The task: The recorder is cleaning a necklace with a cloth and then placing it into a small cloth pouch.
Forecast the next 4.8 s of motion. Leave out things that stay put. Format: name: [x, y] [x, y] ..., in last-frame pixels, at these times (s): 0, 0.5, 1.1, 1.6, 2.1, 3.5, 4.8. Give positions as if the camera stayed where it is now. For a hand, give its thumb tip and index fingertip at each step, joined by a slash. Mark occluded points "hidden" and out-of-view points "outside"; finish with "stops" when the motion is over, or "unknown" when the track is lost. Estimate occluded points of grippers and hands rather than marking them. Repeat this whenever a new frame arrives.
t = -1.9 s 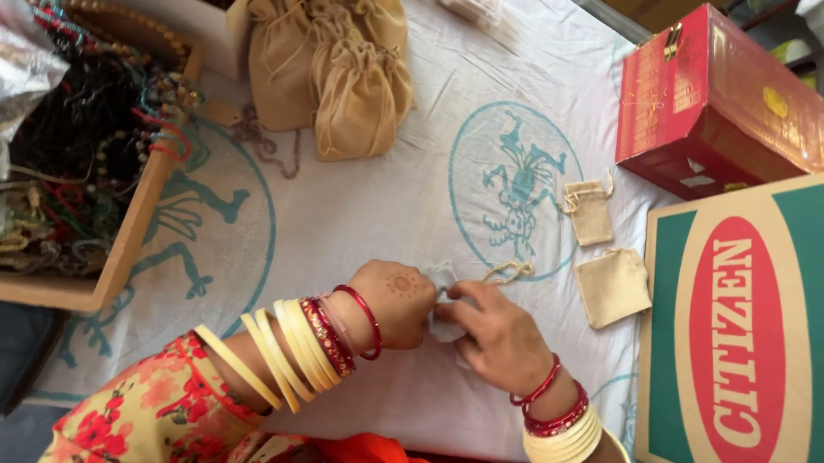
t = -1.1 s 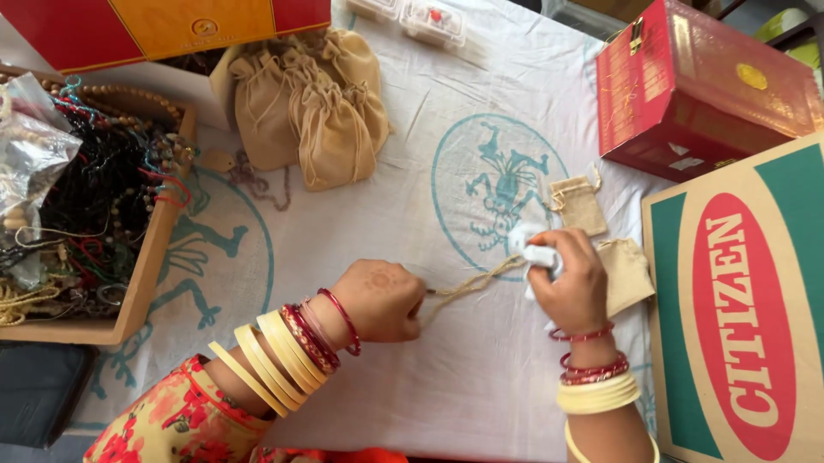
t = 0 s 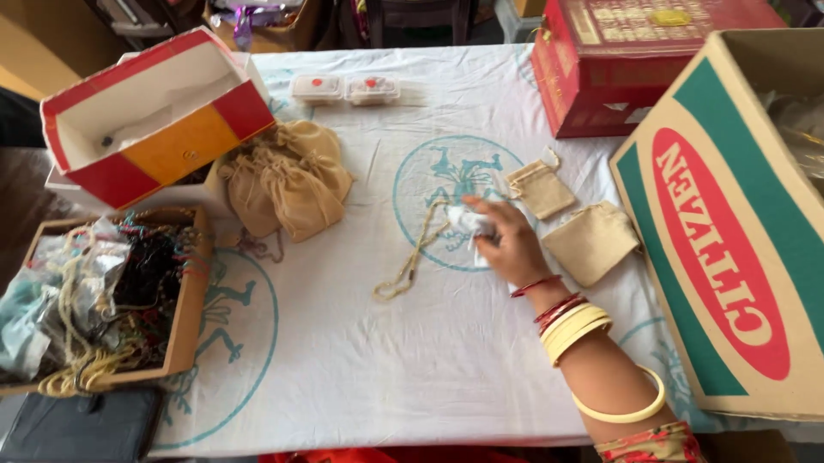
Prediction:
beige bead necklace: [415, 255] [415, 255] [415, 255] [425, 233] [418, 240] [411, 257] [421, 256]
white cleaning cloth: [470, 224] [438, 234] [439, 232] [387, 268] [355, 263] [434, 206] [435, 193]
left hand: outside/[403, 432] outside outside/[364, 443] [370, 300]/[371, 295] [365, 322]/[360, 325] [350, 283]/[347, 284] [357, 280]/[362, 277]
right hand: [480, 235]/[464, 202] [445, 265]/[426, 245] [450, 258]/[430, 242] [417, 281]/[389, 267] [380, 278]/[362, 273] [442, 237]/[427, 219] [445, 218]/[423, 205]

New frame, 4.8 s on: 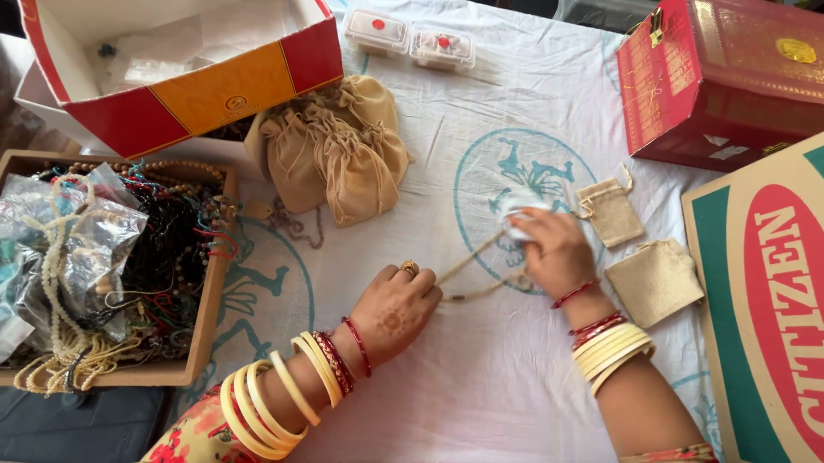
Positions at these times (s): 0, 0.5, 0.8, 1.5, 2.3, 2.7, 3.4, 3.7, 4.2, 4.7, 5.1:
beige bead necklace: [479, 273] [480, 276] [502, 253] [478, 286] [505, 257] [462, 288] [450, 304] [463, 282] stops
white cleaning cloth: [521, 211] [523, 208] [444, 266] [530, 228] [451, 261] [498, 233] [463, 266] [510, 230] [493, 236] [489, 238] [509, 225]
left hand: [420, 303]/[425, 299] [423, 312]/[428, 308] [424, 313]/[421, 302] [433, 323]/[419, 314] [435, 297]/[423, 283] [430, 303]/[415, 286] [429, 286]/[422, 277] [427, 295]/[412, 277] [430, 282]/[413, 268] [441, 293]/[428, 274] [419, 289]/[406, 279]
right hand: [528, 242]/[505, 223] [519, 244]/[496, 223] [475, 290]/[450, 278] [524, 260]/[504, 235] [482, 292]/[451, 266] [508, 264]/[489, 240] [484, 297]/[458, 274] [516, 263]/[496, 235] [501, 267]/[484, 242] [495, 266]/[479, 242] [508, 256]/[494, 232]

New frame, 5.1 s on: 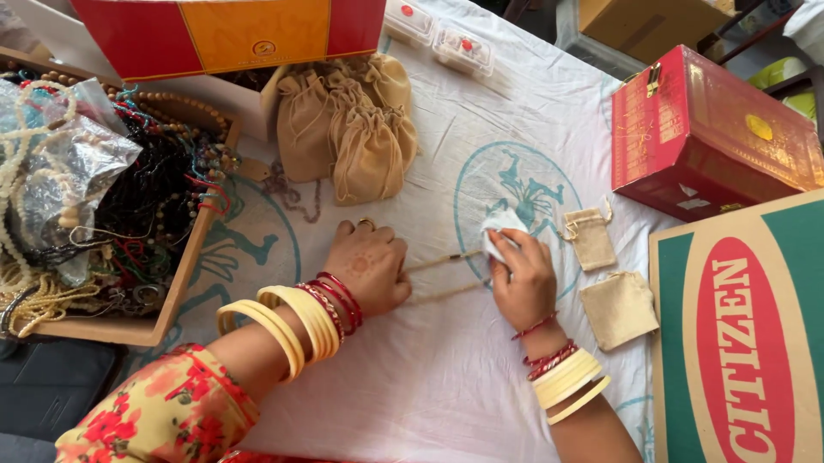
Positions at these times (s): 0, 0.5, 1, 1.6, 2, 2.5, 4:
beige bead necklace: [447, 275] [449, 279] [449, 273] [434, 297] [434, 274] [441, 279] [432, 271]
white cleaning cloth: [501, 231] [498, 231] [498, 233] [448, 259] [467, 245] [449, 248] [473, 235]
left hand: [405, 280]/[392, 267] [405, 290]/[392, 273] [408, 280]/[397, 267] [422, 276]/[410, 261] [415, 257]/[409, 241] [421, 271]/[411, 251] [279, 35]/outside
right hand: [494, 261]/[486, 235] [491, 263]/[483, 236] [493, 266]/[486, 238] [464, 287]/[447, 262] [472, 276]/[462, 247] [463, 277]/[450, 249] [474, 256]/[470, 231]

